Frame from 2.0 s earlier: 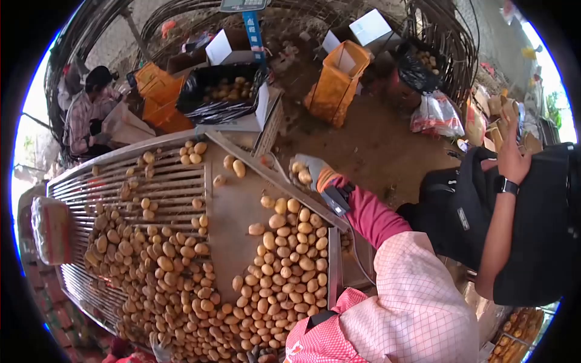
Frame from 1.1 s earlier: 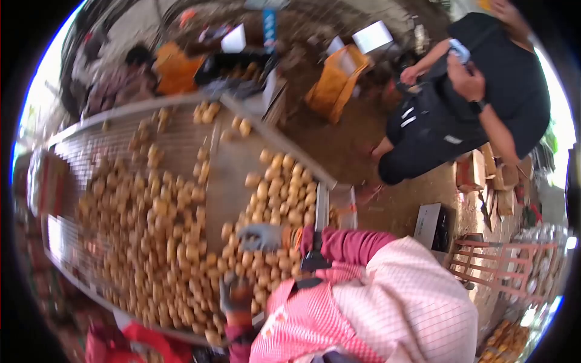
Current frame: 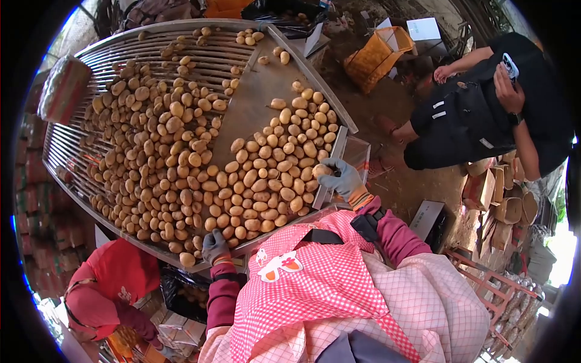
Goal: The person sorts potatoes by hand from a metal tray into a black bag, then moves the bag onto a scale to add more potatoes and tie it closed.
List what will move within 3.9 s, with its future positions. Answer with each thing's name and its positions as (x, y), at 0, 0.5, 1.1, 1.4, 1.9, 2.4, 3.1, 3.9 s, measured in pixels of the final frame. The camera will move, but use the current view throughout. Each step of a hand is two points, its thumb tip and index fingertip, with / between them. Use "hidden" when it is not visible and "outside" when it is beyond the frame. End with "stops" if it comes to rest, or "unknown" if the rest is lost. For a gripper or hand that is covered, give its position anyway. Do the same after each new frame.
oval brown potato: (322, 171) (360, 156) hidden hidden hidden hidden hidden hidden
long tan potato: hidden hidden hidden (293, 164) (309, 158) (393, 49) hidden hidden
oval brown potato: hidden hidden hidden hidden (240, 226) (227, 236) (223, 243) hidden
left hand: (215, 229)/(217, 235) (217, 230)/(217, 236) (218, 230)/(218, 235) (239, 204)/(249, 202) (223, 207)/(240, 209) (207, 219)/(223, 219) (205, 229)/(216, 227) (197, 163)/(185, 151)
right hand: (320, 178)/(321, 164) (358, 140)/(346, 140) (307, 147)/(310, 140) (302, 162)/(293, 159) (317, 126)/(291, 137) (397, 58)/(387, 60) (272, 184)/(258, 166) (249, 140)/(246, 135)

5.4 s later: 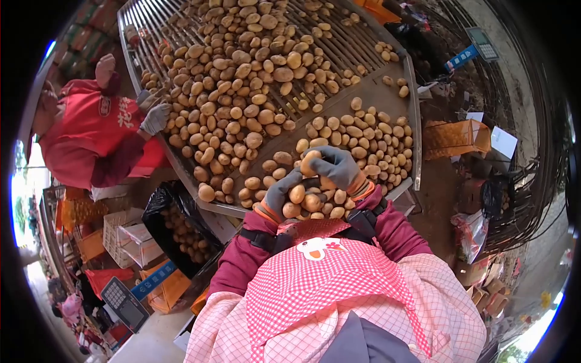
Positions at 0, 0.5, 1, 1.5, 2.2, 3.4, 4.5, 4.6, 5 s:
oval brown potato: (297, 193) (303, 178) hidden hidden hidden hidden hidden hidden hidden
handful of potatoes: (310, 164) (307, 169) (324, 174) (425, 86) hidden hidden hidden hidden hidden
left hand: (296, 174)/(315, 172) (300, 162)/(306, 151) (317, 156)/(312, 144) (281, 155)/(298, 157) (349, 182)/(349, 165) (302, 203)/(290, 175) (279, 128)/(273, 112) (281, 129)/(273, 113) (265, 174)/(259, 158)
right hand: (317, 153)/(309, 153) (337, 173)/(323, 168) (333, 164)/(317, 168) (448, 87)/(429, 79) (347, 170)/(336, 171) (333, 184)/(329, 162) (364, 172)/(369, 153) (364, 173)/(370, 153) (350, 160)/(355, 146)

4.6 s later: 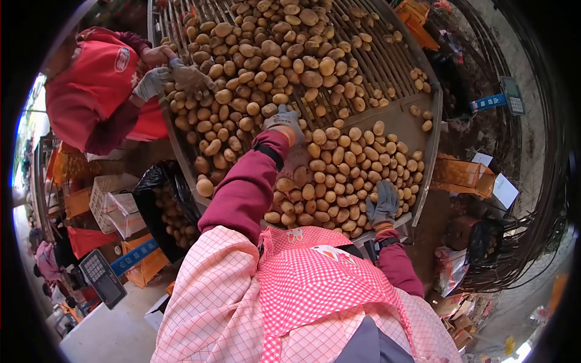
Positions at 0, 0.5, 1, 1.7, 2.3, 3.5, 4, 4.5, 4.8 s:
pair of round potatoes: hidden (264, 173) (199, 214) (156, 237) (248, 220) (194, 242) (196, 246) (189, 231) hidden
round brown potato: hidden hidden hidden hidden hidden (278, 203) (274, 212) (282, 212) (303, 202)
left hand: (297, 139)/(292, 118) (271, 184)/(268, 164) (182, 208)/(202, 191) (144, 234)/(153, 229) (233, 196)/(259, 190) (184, 239)/(189, 231) (185, 242)/(192, 239) (178, 233)/(179, 231) (182, 212)/(177, 207)
right hand: (369, 200)/(380, 183) (360, 187)/(367, 172) (252, 140)/(254, 122) (283, 167)/(288, 146) (262, 196)/(268, 162) (280, 186)/(265, 197) (269, 193)/(263, 199) (276, 189)/(268, 199) (323, 180)/(297, 188)

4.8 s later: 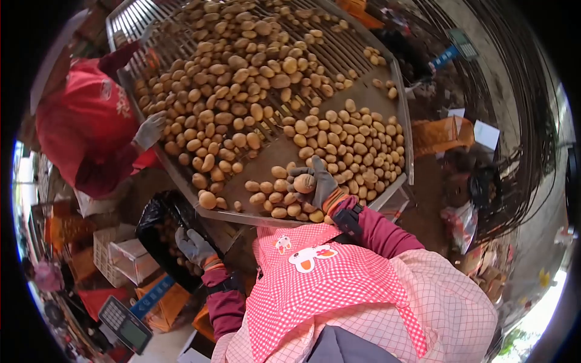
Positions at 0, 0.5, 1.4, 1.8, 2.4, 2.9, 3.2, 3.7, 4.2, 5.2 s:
round brown potato: (304, 183) (412, 155) hidden hidden hidden hidden hidden hidden hidden hidden
handful of potatoes: hidden hidden hidden hidden hidden hidden hidden (285, 171) (226, 237) (252, 191)
left hand: (190, 231)/(185, 228) (266, 205)/(259, 193) (307, 191)/(289, 157) (283, 185)/(273, 169) (266, 191)/(253, 185) (263, 191)/(253, 185) (263, 191)/(253, 185) (253, 185)/(262, 180) (199, 231)/(217, 224) (246, 171)/(251, 169)
right hand: (316, 158)/(294, 173) (420, 147)/(414, 145) (330, 134)/(332, 113) (356, 125)/(356, 112) (302, 152)/(301, 137) (314, 91)/(313, 76) (323, 103)/(321, 88) (283, 181)/(279, 159) (309, 181)/(304, 165) (320, 187)/(323, 172)

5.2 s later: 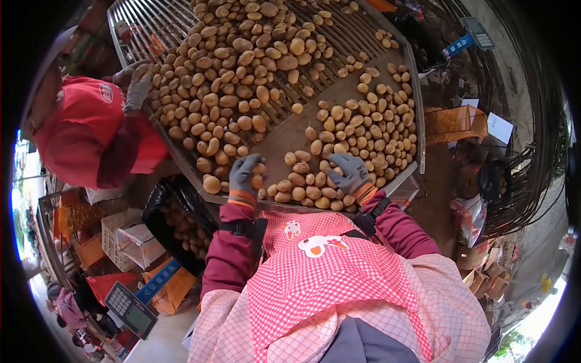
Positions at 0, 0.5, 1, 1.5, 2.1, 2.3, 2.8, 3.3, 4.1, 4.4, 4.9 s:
handful of potatoes: (257, 175) (253, 176) (249, 177) (244, 196) (255, 224) (234, 235) (172, 218) hidden hidden hidden hidden
left hand: (251, 156)/(256, 154) (267, 126)/(252, 117) (218, 165)/(240, 152) (209, 194)/(227, 176) (232, 204)/(252, 198) (216, 223)/(231, 214) (162, 235)/(170, 229) (199, 239)/(189, 238) (207, 236)/(192, 229) (213, 238)/(208, 232) (214, 203)/(209, 194)
right hand: (327, 173)/(330, 158) (370, 183)/(373, 175) (288, 115)/(282, 103) (271, 114)/(267, 106) (238, 221)/(229, 199) (226, 246)/(207, 219) (242, 207)/(237, 187) (244, 207)/(242, 191) (243, 208)/(243, 191) (244, 208)/(246, 190) (318, 164)/(316, 140)

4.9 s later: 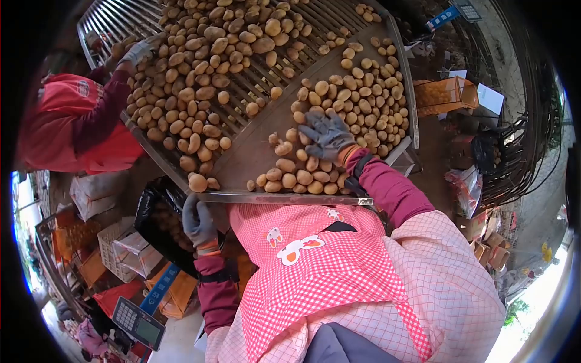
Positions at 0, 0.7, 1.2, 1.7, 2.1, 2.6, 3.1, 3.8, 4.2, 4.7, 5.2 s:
handful of potatoes: hidden hidden (275, 180) (279, 193) (312, 177) (308, 174) (303, 172) (269, 202) (282, 196) (262, 217) (188, 247)
left hand: (201, 203)/(195, 194) (308, 175)/(308, 168) (266, 170)/(280, 169) (264, 172)/(285, 177) (312, 149)/(320, 143) (303, 160)/(310, 155) (287, 151)/(307, 152) (240, 189)/(264, 181) (258, 178)/(282, 169) (244, 207)/(258, 189) (176, 256)/(181, 249)
right hand: (307, 148)/(302, 123) (358, 156)/(364, 138) (352, 121)/(359, 103) (389, 92)/(395, 82) (362, 117)/(360, 106) (365, 86)/(368, 75) (310, 133)/(310, 123) (351, 73)/(349, 67) (343, 86)/(341, 76) (280, 170)/(280, 159) (273, 167)/(270, 155)

